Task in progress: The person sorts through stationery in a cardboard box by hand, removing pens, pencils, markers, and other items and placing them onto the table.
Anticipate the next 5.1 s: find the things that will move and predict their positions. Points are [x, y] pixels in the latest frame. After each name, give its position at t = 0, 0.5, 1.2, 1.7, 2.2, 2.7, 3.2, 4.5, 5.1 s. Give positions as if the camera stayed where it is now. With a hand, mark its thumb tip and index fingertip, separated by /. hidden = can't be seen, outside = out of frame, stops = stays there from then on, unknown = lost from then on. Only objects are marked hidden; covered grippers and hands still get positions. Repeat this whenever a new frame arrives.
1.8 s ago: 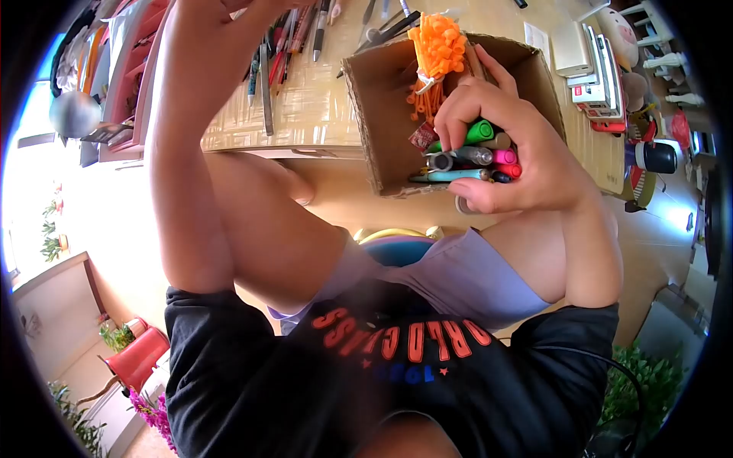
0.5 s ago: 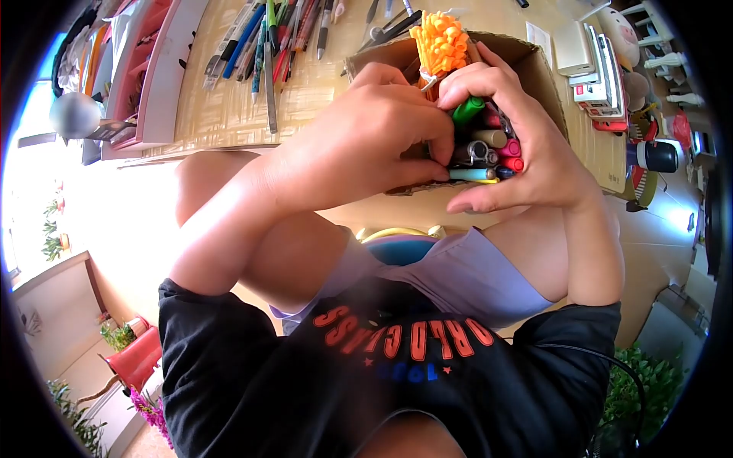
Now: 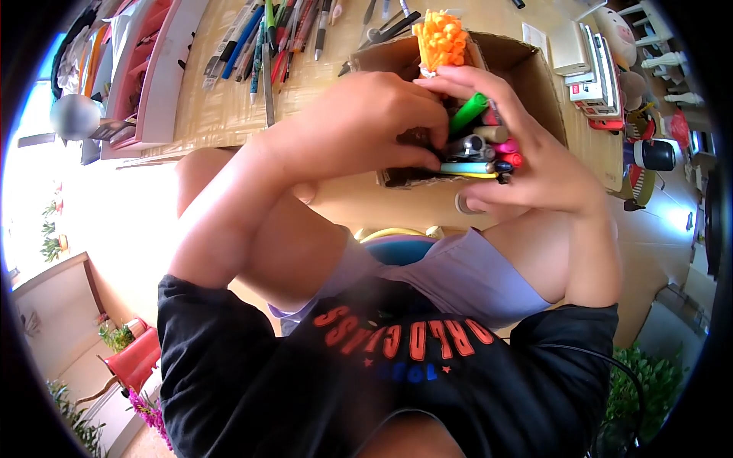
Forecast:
open cardboard box: [456, 108] [464, 93] [456, 92] stops
bunch of colored markers and pens: [481, 140] [455, 117] [461, 123] [464, 122] [467, 121] [460, 129] [460, 129] [464, 124] [468, 131]
left hand: [427, 164]/[424, 144] [396, 132]/[397, 117] [413, 152]/[408, 128] [416, 144]/[418, 101] [415, 142]/[427, 100] [402, 145]/[416, 120] [405, 136]/[419, 116] [421, 141]/[437, 115] [423, 153]/[440, 106]
right hand: [473, 189]/[448, 66] [438, 169]/[437, 63] [475, 159]/[460, 93] [474, 157]/[462, 92] [477, 162]/[452, 83] [503, 155]/[460, 103] [513, 129]/[474, 101] [506, 108]/[472, 80] [514, 115]/[472, 88]

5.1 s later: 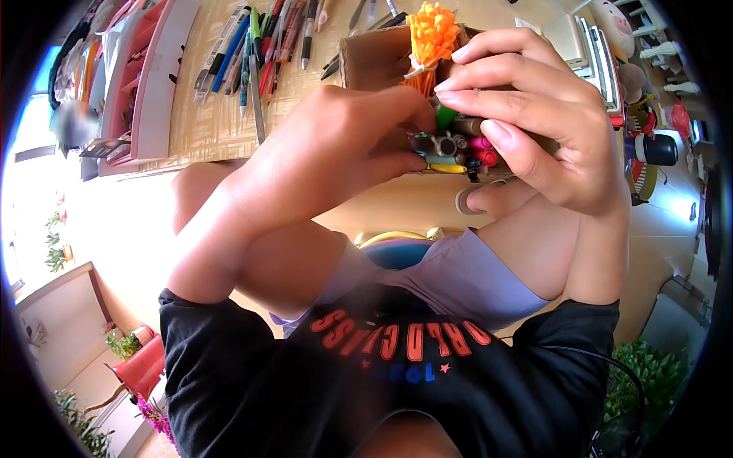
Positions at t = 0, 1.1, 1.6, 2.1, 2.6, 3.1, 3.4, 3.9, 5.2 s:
bunch of colored markers and pens: [456, 140] [456, 141] [448, 148] [448, 131] [449, 131] [446, 128] [461, 136] stops
gray and red glue tube: hidden [452, 105] [453, 98] [449, 93] [453, 92] [451, 85] [451, 86] hidden hidden
left hand: [410, 164]/[426, 116] [405, 153]/[428, 119] [399, 156]/[433, 121] [405, 147]/[424, 118] [409, 144]/[431, 112] [408, 141]/[437, 95] [406, 140]/[431, 103] [410, 161]/[420, 131] [415, 150]/[406, 132]
right hand: [502, 125]/[456, 97] [504, 129]/[463, 101] [484, 177]/[482, 144] [482, 148]/[486, 132] [486, 142]/[489, 128] [468, 140]/[474, 128] [497, 122]/[483, 109] [452, 179]/[427, 111] [448, 163]/[425, 111]

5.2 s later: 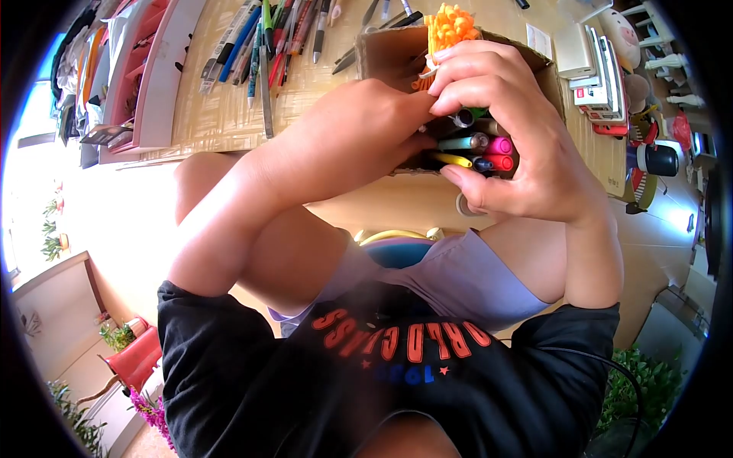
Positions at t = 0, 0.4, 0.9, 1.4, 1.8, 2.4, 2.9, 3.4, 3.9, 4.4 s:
gray and red glue tube: hidden hidden [468, 93] [484, 76] [476, 81] [472, 83] hidden hidden hidden hidden
left hand: [428, 149]/[419, 130] [413, 151]/[417, 125] [424, 153]/[434, 128] [414, 145]/[429, 123] [409, 138]/[425, 111] [431, 121]/[443, 96] [425, 136]/[440, 111] [419, 141]/[418, 124] [426, 124]/[427, 116] [428, 133]/[445, 110]
right hand: [462, 163]/[445, 110] [454, 164]/[433, 119] [469, 177]/[455, 74] [460, 161]/[456, 110] [443, 146]/[446, 91] [452, 158]/[460, 85] [460, 162]/[447, 90] [459, 148]/[445, 99] [460, 148]/[466, 107] [460, 152]/[463, 101]

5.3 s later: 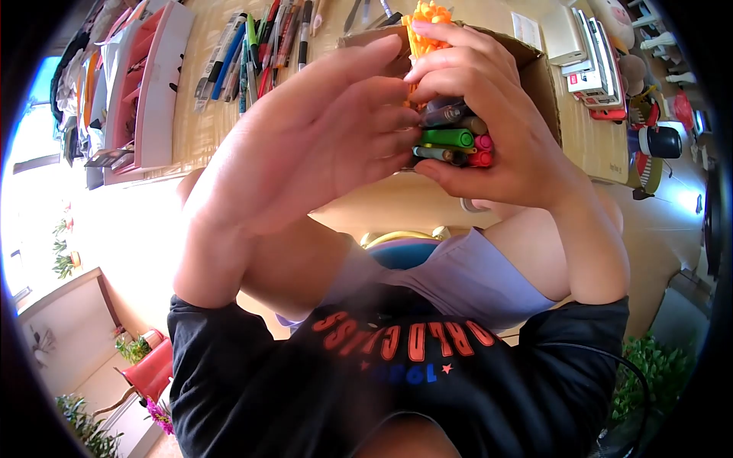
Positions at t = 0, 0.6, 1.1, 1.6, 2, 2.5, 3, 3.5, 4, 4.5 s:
thin metal ruler: [251, 86] [251, 86] [251, 86] [211, 99] [370, 56] [461, 77] [446, 92] [479, 99] [474, 83] [477, 70]
left hand: [344, 35]/[444, 91] [272, 4]/[334, 19] [245, 81]/[233, 88] [223, 56]/[220, 66] [377, 56]/[372, 48] [402, 131]/[408, 110] [391, 146]/[403, 116] [404, 144]/[410, 115] [404, 139]/[410, 117] [400, 129]/[417, 106]
right hand: [433, 153]/[423, 94] [436, 153]/[435, 123] [430, 149]/[432, 120] [433, 149]/[434, 119] [432, 153]/[429, 109] [434, 156]/[429, 47] [450, 141]/[415, 56] [448, 129]/[433, 100] [481, 87]/[453, 69] [497, 61]/[465, 32]

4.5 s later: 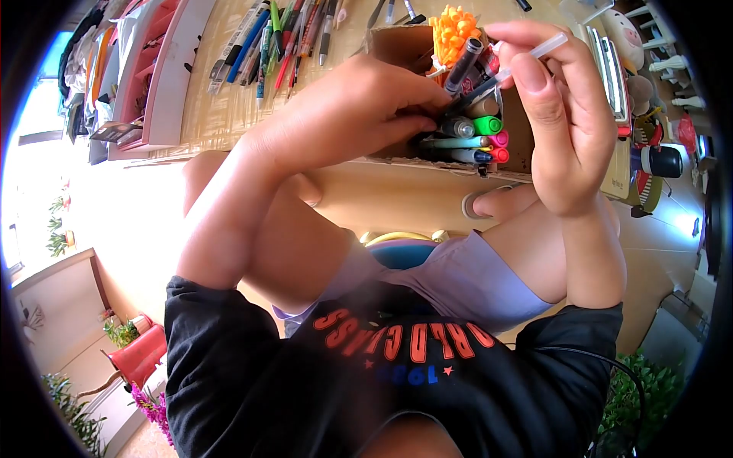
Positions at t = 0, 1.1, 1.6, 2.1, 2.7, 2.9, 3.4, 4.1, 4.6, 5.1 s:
bunch of colored markers and pens: [474, 137] [474, 134] [475, 133] [476, 136] [461, 126] [460, 125] [464, 130] [464, 130] [464, 130] [451, 134]
thin metal ruler: [504, 74] [480, 85] hidden hidden hidden hidden hidden hidden hidden hidden
lime green and black pen: [276, 26] [276, 26] [276, 26] [276, 26] [276, 26] [277, 26] [280, 24] [410, 89] [461, 115] [461, 109]
left hand: [421, 125]/[438, 105] [417, 132]/[427, 109] [425, 130]/[433, 120] [430, 131]/[433, 116] [412, 98]/[427, 89] outside/[276, 4] [278, 33]/[257, 46] [391, 89]/[395, 62] [440, 112]/[450, 93] [395, 164]/[389, 112]
right hand: [525, 68]/[496, 38] [511, 58]/[484, 51] [516, 48]/[493, 49] [455, 142]/[437, 77] [454, 128]/[449, 97] [452, 134]/[449, 98] [518, 118]/[464, 80] [509, 96]/[468, 76] [478, 116]/[462, 90] [495, 103]/[459, 91]

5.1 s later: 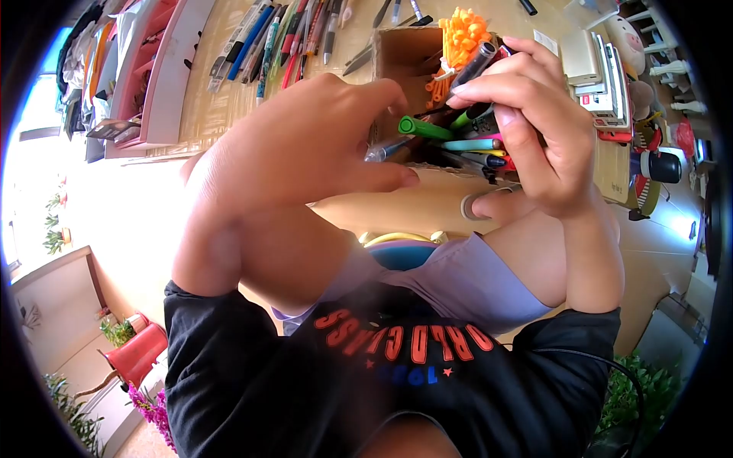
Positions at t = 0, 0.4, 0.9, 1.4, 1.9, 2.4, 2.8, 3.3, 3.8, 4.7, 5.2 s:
bundle of orange plastic ties: [460, 46] [460, 46] [457, 30] stops
bunch of colored markers and pens: [463, 140] [469, 137] [486, 134] [483, 142] [488, 135] [482, 124] [473, 127] [465, 124] [484, 129] [476, 115] [474, 117]
left hand: [403, 168]/[397, 115] [420, 148]/[422, 113] [450, 123]/[458, 90] [446, 130]/[451, 98] [442, 116]/[442, 92] [434, 104]/[441, 82] [426, 113]/[442, 84] [432, 102]/[427, 87] [437, 101]/[440, 77] [435, 99]/[431, 96] [419, 103]/[421, 106]
right hand: [507, 110]/[471, 97] [523, 95]/[480, 62] [479, 123]/[460, 55] [464, 155]/[448, 63] [472, 132]/[457, 85] [478, 111]/[459, 70] [504, 117]/[472, 78] [498, 100]/[467, 72] [470, 114]/[457, 103] [507, 89]/[476, 69] [503, 94]/[469, 54]

